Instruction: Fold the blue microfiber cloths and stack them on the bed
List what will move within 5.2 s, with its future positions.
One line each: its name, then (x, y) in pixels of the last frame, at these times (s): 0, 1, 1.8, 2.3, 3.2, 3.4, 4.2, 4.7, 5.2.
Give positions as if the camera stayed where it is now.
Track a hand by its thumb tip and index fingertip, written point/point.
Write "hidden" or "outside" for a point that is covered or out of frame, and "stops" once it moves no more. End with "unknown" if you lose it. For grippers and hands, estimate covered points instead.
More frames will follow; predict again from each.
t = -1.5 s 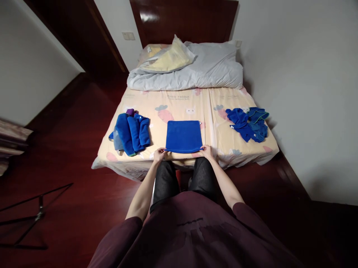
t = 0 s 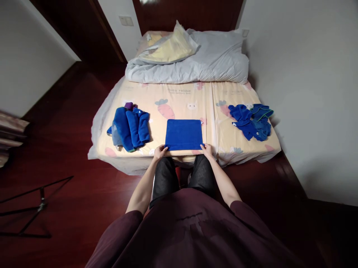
left hand: (169, 147)/(167, 147) (166, 147)/(166, 149) (166, 147)/(166, 149) (167, 147)/(166, 149) (170, 153)/(173, 145) (170, 151)/(173, 144) (166, 154)/(171, 149) (168, 146)/(168, 146) (167, 148)/(167, 148)
right hand: (198, 144)/(200, 146) (201, 145)/(202, 147) (201, 145)/(202, 146) (201, 145)/(202, 146) (199, 150)/(195, 145) (201, 149)/(195, 144) (202, 151)/(197, 148) (199, 145)/(200, 144) (200, 145)/(201, 143)

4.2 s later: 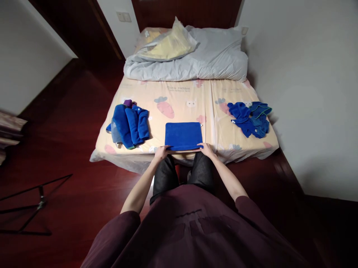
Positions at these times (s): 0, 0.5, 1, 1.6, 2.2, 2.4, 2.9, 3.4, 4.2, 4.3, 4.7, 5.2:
left hand: (166, 151)/(171, 146) (167, 143)/(167, 143) (167, 145)/(167, 145) (167, 146)/(165, 146) (167, 146)/(166, 147) (167, 146)/(166, 147) (167, 147)/(167, 147) (166, 147)/(166, 145) (172, 150)/(177, 142) (172, 149)/(178, 142) (170, 151)/(177, 144) (166, 150)/(170, 145)

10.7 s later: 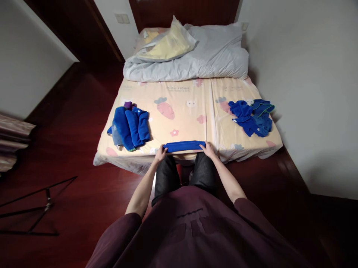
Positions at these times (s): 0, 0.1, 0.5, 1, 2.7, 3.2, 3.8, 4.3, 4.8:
blue microfiber cloth: (185, 146) (185, 146) (184, 146) (184, 146) (181, 143) (173, 136) (140, 131) stops
left hand: (167, 148)/(166, 146) (167, 148)/(166, 146) (167, 145)/(166, 146) (167, 145)/(166, 146) (173, 138)/(173, 140) (168, 129)/(168, 127) (135, 128)/(135, 125) (133, 131)/(131, 127) (136, 134)/(133, 129)
right hand: (200, 145)/(201, 144) (200, 145)/(201, 144) (200, 143)/(201, 143) (200, 143)/(202, 143) (193, 145)/(191, 141) (182, 143)/(180, 138) (142, 141)/(146, 136) (139, 143)/(142, 137) (141, 143)/(142, 137)

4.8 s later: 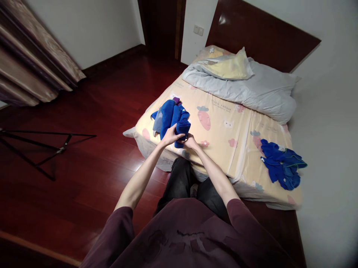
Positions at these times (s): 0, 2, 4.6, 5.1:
blue microfiber cloth: (182, 132) (180, 125) (185, 131) (185, 131)
blue microfiber cloth: (274, 167) (274, 167) (275, 166) (240, 173)
left hand: (185, 134)/(182, 128) (181, 141)/(185, 134) unknown
right hand: (178, 141)/(180, 136) (178, 147)/(180, 135) (256, 159)/(256, 153) (211, 189)/(207, 181)

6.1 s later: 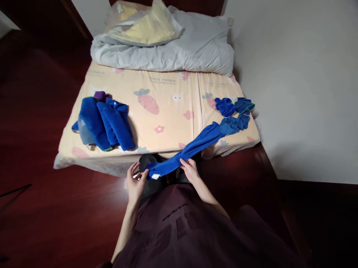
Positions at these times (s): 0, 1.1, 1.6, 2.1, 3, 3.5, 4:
blue microfiber cloth: (185, 155) (168, 159) (138, 178) (137, 164) (185, 130) (187, 132) (189, 109)
left hand: (149, 169)/(139, 163) (127, 173)/(139, 168) (84, 186)/(87, 180) (76, 162)/(72, 156) (103, 114)/(96, 116) (107, 113)/(97, 116) (114, 83)/(114, 86)
right hand: (180, 159)/(180, 159) (180, 167)/(179, 164) (198, 166)/(197, 164) (220, 160)/(221, 160) (259, 123)/(261, 120) (266, 123)/(267, 121) (256, 95)/(256, 91)

